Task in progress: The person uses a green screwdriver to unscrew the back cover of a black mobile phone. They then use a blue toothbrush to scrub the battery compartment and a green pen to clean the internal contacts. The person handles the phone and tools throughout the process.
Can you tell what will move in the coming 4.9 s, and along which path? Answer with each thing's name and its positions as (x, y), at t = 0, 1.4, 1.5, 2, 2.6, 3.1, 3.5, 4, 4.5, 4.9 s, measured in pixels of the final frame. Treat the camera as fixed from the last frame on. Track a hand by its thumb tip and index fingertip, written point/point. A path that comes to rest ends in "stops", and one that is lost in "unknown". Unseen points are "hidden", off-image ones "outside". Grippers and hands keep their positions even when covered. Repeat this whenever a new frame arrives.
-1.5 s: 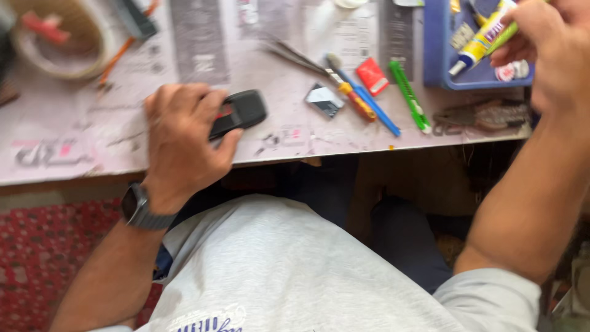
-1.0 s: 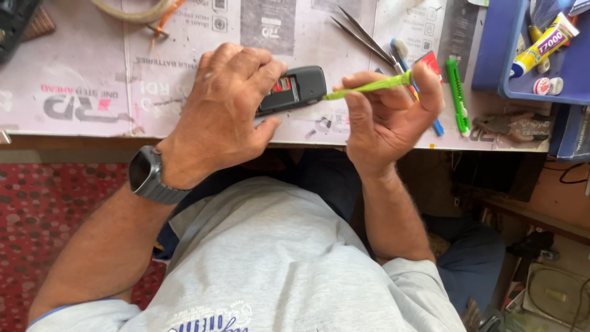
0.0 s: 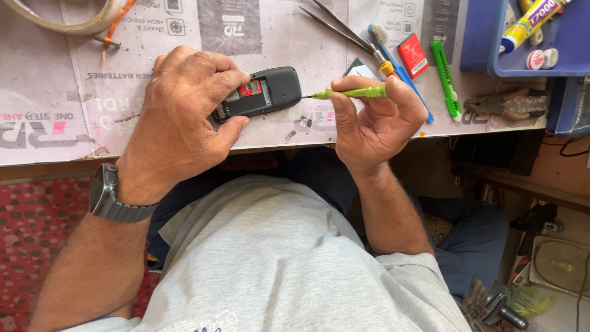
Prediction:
black mobile phone: (257, 94) (254, 95) (254, 97) (252, 93) (248, 93) (248, 95) (243, 93) (236, 91) stops
lime green screwdriver: (351, 93) (336, 91) (316, 103) (284, 94) (280, 96) (270, 100) (267, 96) (262, 92) (256, 95) (264, 92)
left hand: (245, 119)/(246, 80) (242, 119)/(243, 83) (243, 119)/(244, 82) (240, 117)/(240, 80) (237, 117)/(237, 81) (238, 118)/(236, 81) (233, 117)/(233, 81) (234, 118)/(220, 67) (235, 118)/(220, 70) (232, 116)/(221, 73)
right hand: (336, 98)/(389, 84) (319, 84)/(343, 80) (319, 99)/(349, 97) (316, 100)/(338, 95) (317, 104)/(346, 101) (311, 114)/(342, 99) (329, 104)/(334, 95) (311, 103)/(337, 94) (317, 100)/(340, 97) (307, 102)/(337, 98)

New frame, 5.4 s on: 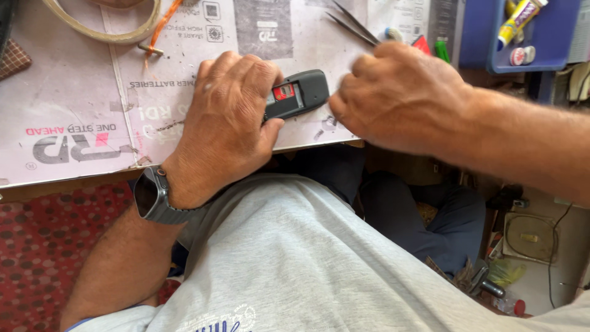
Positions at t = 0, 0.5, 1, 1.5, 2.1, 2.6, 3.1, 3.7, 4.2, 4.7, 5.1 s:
black mobile phone: (292, 97) (289, 98) (266, 77) (342, 118) (338, 153) (320, 144) (323, 138) (298, 99) (306, 92) stops
lime green screwdriver: (350, 95) (369, 95) (418, 110) (418, 110) (418, 110) (418, 110) (418, 110) (404, 78) (390, 63) (438, 74) (440, 60)
black and white phone battery: hidden hidden (374, 87) (394, 129) (374, 137) (365, 138) (370, 135) hidden hidden (393, 110) (393, 110)
left hand: (279, 119)/(276, 83) (295, 121)/(282, 89) (271, 93)/(251, 77) (295, 114)/(345, 103) (267, 152)/(343, 144) (238, 136)/(329, 129) (247, 131)/(331, 124) (305, 97)/(291, 86) (291, 124)/(291, 78) (295, 118)/(295, 75) (292, 121)/(293, 79)
right hand: (366, 106)/(359, 96) (352, 76)/(360, 75) (380, 102)/(393, 82) (392, 141)/(399, 133) (379, 150)/(394, 128) (374, 150)/(386, 129) (382, 146)/(391, 126) (365, 95)/(383, 85) (366, 72)/(372, 64) (403, 80)/(401, 62) (390, 74)/(407, 52)

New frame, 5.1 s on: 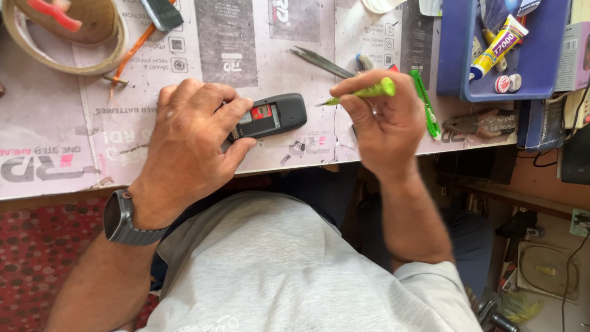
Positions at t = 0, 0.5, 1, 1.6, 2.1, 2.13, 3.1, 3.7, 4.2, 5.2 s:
lime green screwdriver: (360, 94) (354, 64) (333, 71) (310, 107) (292, 100) (291, 98) (275, 102) (271, 106) (274, 104) (282, 103)
left hand: (253, 144)/(250, 104) (252, 142)/(253, 102) (252, 141)/(253, 101) (253, 140)/(249, 105) (252, 142)/(248, 106) (251, 142)/(247, 106) (249, 141)/(245, 106) (247, 146)/(243, 111) stops
right hand: (346, 100)/(361, 79) (339, 88)/(379, 66) (317, 100)/(333, 79) (322, 97)/(334, 85) (320, 99)/(332, 89) (323, 98)/(334, 89) (325, 106)/(338, 93) (338, 104)/(348, 90) (317, 96)/(339, 96) (321, 99)/(338, 94)

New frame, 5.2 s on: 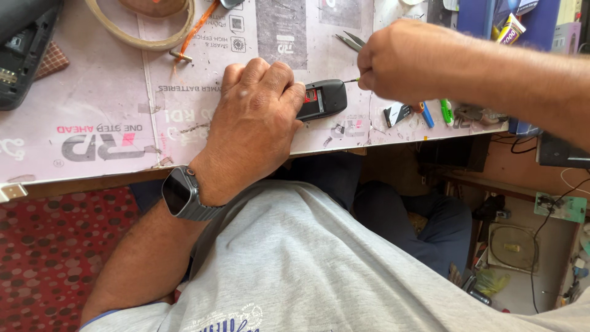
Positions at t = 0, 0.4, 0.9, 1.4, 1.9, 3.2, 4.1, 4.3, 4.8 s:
lime green screwdriver: (357, 80) (349, 85) (359, 82) (358, 82) (354, 84) (365, 76) (387, 75) (394, 75) (411, 99)
left hand: (299, 124)/(301, 91) (300, 127)/(301, 97) (298, 122)/(302, 93) (300, 121)/(302, 91) (295, 119)/(301, 86) (301, 119)/(300, 90) (304, 126)/(299, 90) (312, 137)/(313, 79) (315, 121)/(312, 84)
right hand: (361, 82)/(374, 79) (373, 90)/(373, 78) (371, 83)/(373, 73) (368, 83)/(377, 86) (380, 89)/(378, 78) (377, 71)/(381, 70) (383, 77)/(381, 75) (403, 96)/(398, 85) (384, 106)/(392, 93)

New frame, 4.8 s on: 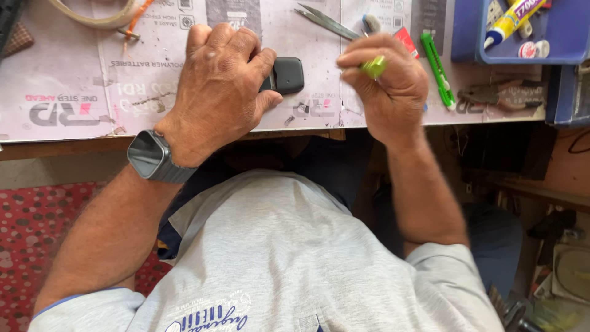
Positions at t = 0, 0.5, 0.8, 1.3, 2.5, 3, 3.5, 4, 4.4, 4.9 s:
lime green screwdriver: (369, 67) (352, 70) (345, 69) (330, 76) (321, 75) (313, 75) (302, 76) (305, 78) hidden hidden
left hand: (280, 100)/(268, 60) (283, 100)/(270, 56) (282, 101)/(272, 53) (283, 102)/(272, 53) (279, 98)/(269, 53) (275, 97)/(264, 53) (273, 97)/(257, 59) (275, 95)/(258, 57) stops
right hand: (341, 78)/(347, 62) (348, 74)/(372, 54) (340, 70)/(362, 50) (313, 85)/(340, 61) (313, 76)/(328, 66) (317, 82)/(332, 71) (307, 81)/(333, 73) (318, 87)/(328, 71) (316, 85)/(309, 73) (318, 82)/(333, 74)

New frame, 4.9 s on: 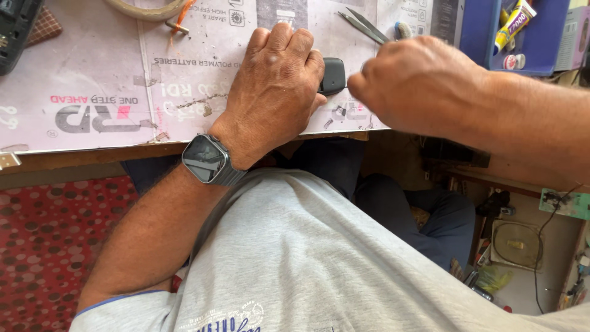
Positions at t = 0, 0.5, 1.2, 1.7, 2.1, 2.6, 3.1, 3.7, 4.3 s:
right hand: (373, 91)/(383, 84) (381, 97)/(381, 80) (372, 87)/(386, 80) (379, 87)/(397, 85) (372, 84)/(388, 83) (374, 81)/(373, 70) (369, 94)/(386, 80) (368, 94)/(386, 80) (378, 92)/(381, 77)

